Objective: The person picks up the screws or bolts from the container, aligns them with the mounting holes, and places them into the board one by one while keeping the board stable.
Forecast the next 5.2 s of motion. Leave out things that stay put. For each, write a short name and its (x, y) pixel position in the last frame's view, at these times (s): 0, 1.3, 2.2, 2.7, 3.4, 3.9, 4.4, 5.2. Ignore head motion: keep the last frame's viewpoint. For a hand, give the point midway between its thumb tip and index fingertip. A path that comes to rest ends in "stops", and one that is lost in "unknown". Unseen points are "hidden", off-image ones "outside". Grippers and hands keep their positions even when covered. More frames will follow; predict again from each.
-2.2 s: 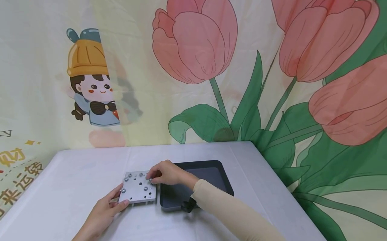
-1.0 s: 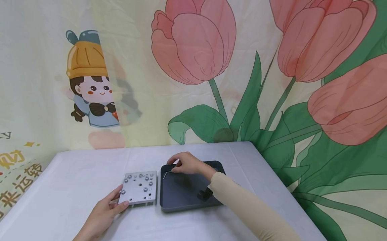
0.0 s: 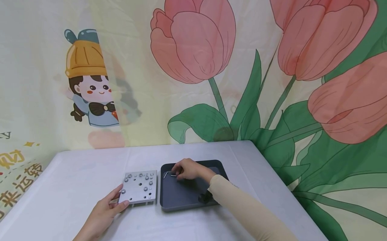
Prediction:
small silver bolt: (174, 175) (175, 179) (175, 177) (172, 175) (161, 176) (157, 179) (156, 180) (151, 188)
right hand: (173, 177) (177, 181) (173, 174) (170, 173) (160, 175) (156, 178) (153, 180) (148, 188)

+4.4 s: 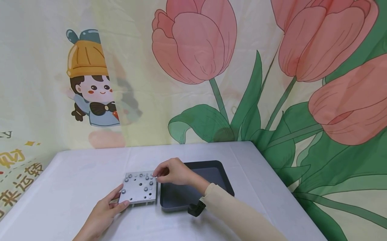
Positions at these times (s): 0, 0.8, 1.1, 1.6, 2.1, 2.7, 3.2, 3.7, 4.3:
small silver bolt: (156, 180) (151, 188) (150, 190) (150, 192) stops
right hand: (153, 180) (149, 188) (148, 189) (148, 192) (147, 194) (151, 189) (166, 170) (166, 175) (166, 180)

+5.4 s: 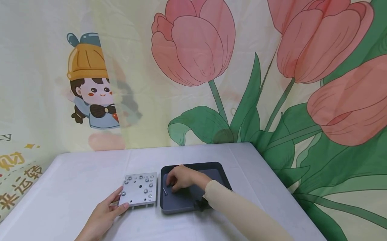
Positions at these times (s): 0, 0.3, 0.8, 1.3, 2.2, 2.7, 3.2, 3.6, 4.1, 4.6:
small silver bolt: (164, 191) (164, 191) (164, 192) (167, 191) (168, 185) (161, 183) (154, 187) (150, 190) (146, 195) (145, 198)
right hand: (168, 189) (166, 194) (163, 194) (168, 191) (167, 183) (160, 182) (152, 186) (147, 189) (143, 194) (142, 197)

